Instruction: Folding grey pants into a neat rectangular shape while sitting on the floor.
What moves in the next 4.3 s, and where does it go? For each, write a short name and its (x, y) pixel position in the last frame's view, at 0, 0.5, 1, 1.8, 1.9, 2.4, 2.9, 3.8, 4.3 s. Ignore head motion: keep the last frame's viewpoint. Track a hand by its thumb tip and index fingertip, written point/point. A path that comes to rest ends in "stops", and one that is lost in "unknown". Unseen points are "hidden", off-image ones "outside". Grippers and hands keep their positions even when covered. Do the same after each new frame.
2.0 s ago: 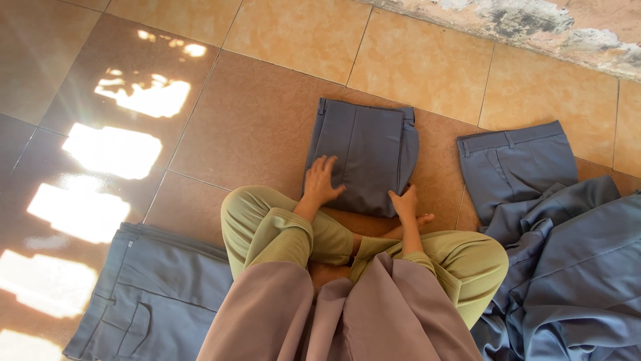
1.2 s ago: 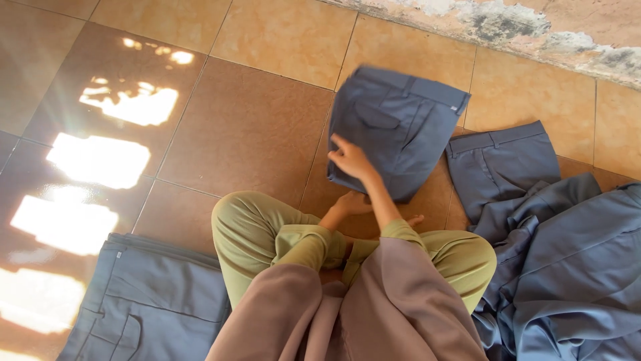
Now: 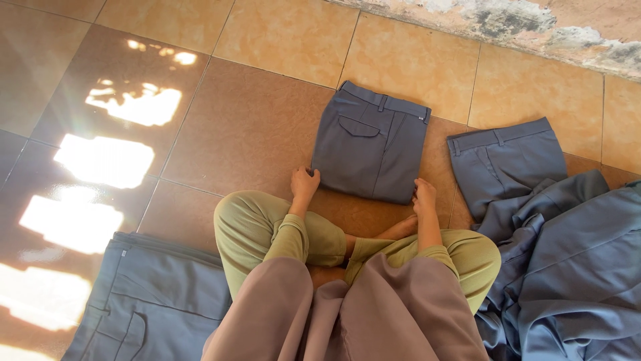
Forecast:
grey pants with flap back pocket: (372, 143) (372, 141) (372, 143) (362, 156) (360, 163) (358, 170) (359, 161) (176, 232) (52, 360)
left hand: (315, 172)/(308, 172) (314, 171)/(310, 168) (313, 177)/(307, 174) (313, 166)/(304, 163) (314, 168)/(304, 167) (319, 159)/(313, 160) (304, 156)/(309, 154) (84, 301)/(98, 279) outside
right hand: (414, 177)/(420, 176) (410, 171)/(415, 182) (414, 174)/(419, 180) (391, 178)/(400, 176) (393, 186)/(402, 181) (389, 173)/(390, 175) (406, 170)/(408, 164) (271, 179)/(257, 163) (133, 256)/(130, 245)

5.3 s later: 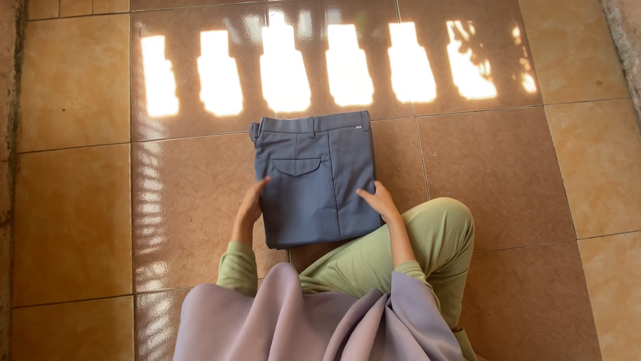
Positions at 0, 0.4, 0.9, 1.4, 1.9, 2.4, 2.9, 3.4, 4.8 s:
left hand: (271, 177)/(266, 180) (271, 169)/(271, 172) (266, 175)/(266, 174) (329, 192)/(316, 167) (329, 189)/(317, 165) (328, 188)/(317, 165) (400, 183)/(398, 152) (538, 265)/(561, 237) outside
right hand: (356, 192)/(371, 186) (368, 182)/(375, 176) (378, 175)/(380, 171) (330, 187)/(337, 165) (332, 187)/(338, 165) (333, 188)/(339, 167) (411, 187)/(432, 166) (565, 294)/(606, 296) outside

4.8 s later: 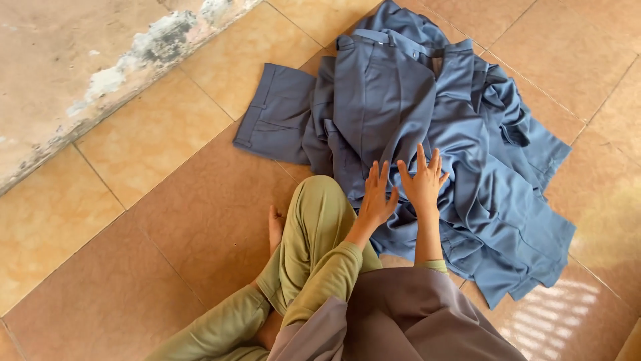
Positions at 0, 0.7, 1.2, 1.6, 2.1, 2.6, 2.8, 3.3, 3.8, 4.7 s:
grey pants: (411, 135) (411, 139) (401, 145) (402, 159) (391, 163) (379, 158) (380, 159) (382, 163) (335, 142) (204, 202)
left hand: (395, 189)/(386, 161) (379, 181)/(370, 175) (356, 183)/(360, 187) (367, 198)/(366, 199) (379, 187)/(363, 186) (370, 180)/(363, 182) (364, 189)/(364, 185) (369, 204)/(365, 196) (318, 190)/(310, 185) (197, 252)/(161, 260)
right hand: (397, 161)/(419, 146) (417, 177)/(414, 175) (352, 200)/(371, 216) (417, 178)/(470, 164) (411, 189)/(414, 179) (386, 195)/(393, 169) (391, 189)/(414, 161) (388, 205)/(379, 188) (331, 194)/(324, 177) (263, 195)/(252, 196)

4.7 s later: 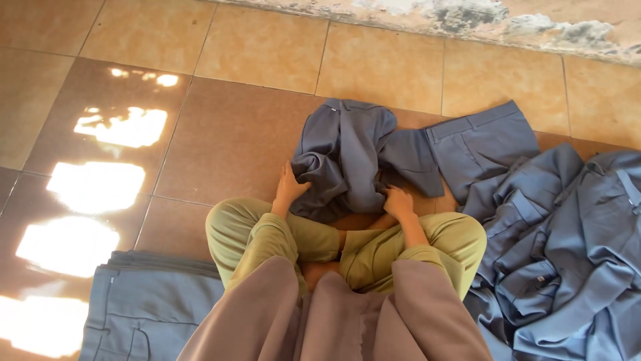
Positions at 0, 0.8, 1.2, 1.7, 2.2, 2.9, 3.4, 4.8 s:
grey pants: (351, 160) (342, 164) (344, 165) (347, 172) stops
left hand: (311, 184)/(286, 162) (334, 190)/(323, 196) (322, 168)/(309, 161) (328, 185)/(316, 193) (321, 190)/(332, 172) (297, 171)/(300, 169) (323, 183)/(319, 174) (273, 157)/(284, 160)
right hand: (387, 200)/(378, 191) (381, 189)/(376, 179) (365, 184)/(375, 182) (393, 175)/(392, 176) (365, 190)/(354, 182) (406, 164)/(401, 166) (378, 171)/(384, 154) (403, 171)/(396, 170)

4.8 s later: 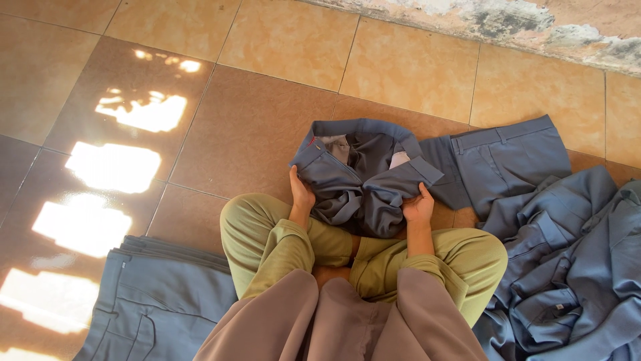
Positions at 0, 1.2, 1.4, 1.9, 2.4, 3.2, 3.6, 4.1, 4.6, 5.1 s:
grey pants: (363, 180) (345, 167) (344, 163) (316, 150) (332, 147) (328, 149) (328, 153) (331, 153) (320, 133) (437, 90)
left hand: (291, 159)/(301, 163) (347, 133)/(315, 100) (323, 121)/(287, 96) (262, 66)/(214, 38) (256, 23)/outside (213, 18)/(210, 11) (209, 9)/(216, 1) (242, 23)/(241, 14) (198, 34)/(170, 5) (219, 104)/(221, 86)
right hand: (423, 181)/(416, 178) (346, 161)/(343, 140) (354, 175)/(359, 154) (344, 201)/(340, 195) (335, 196)/(345, 193) (332, 213)/(342, 201) (372, 193)/(383, 174) (309, 229)/(323, 214) (381, 205)/(384, 215) (539, 144)/(580, 132)

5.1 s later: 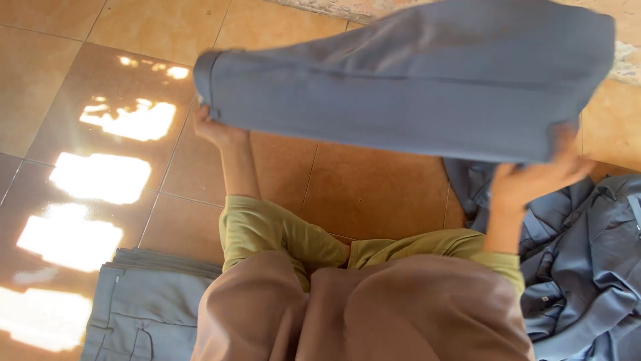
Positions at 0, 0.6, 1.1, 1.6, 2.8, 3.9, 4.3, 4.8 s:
grey pants: (421, 88) (381, 150) (380, 155) (373, 154) (307, 148) (336, 148) (332, 152) (324, 147)
left hand: (207, 108)/(209, 90) (330, 198)/(326, 175) (325, 197)/(325, 184) (301, 151)/(308, 141) (193, 86)/(191, 71) (233, 160)/(234, 151) (310, 190)/(303, 159) (302, 181)/(303, 163)
right hand: (519, 137)/(555, 124) (416, 193)/(415, 189) (413, 184)/(410, 186) (415, 192)/(422, 180) (456, 185)/(453, 181) (446, 196)/(443, 195) (435, 205)/(438, 197) (428, 204)/(439, 195)

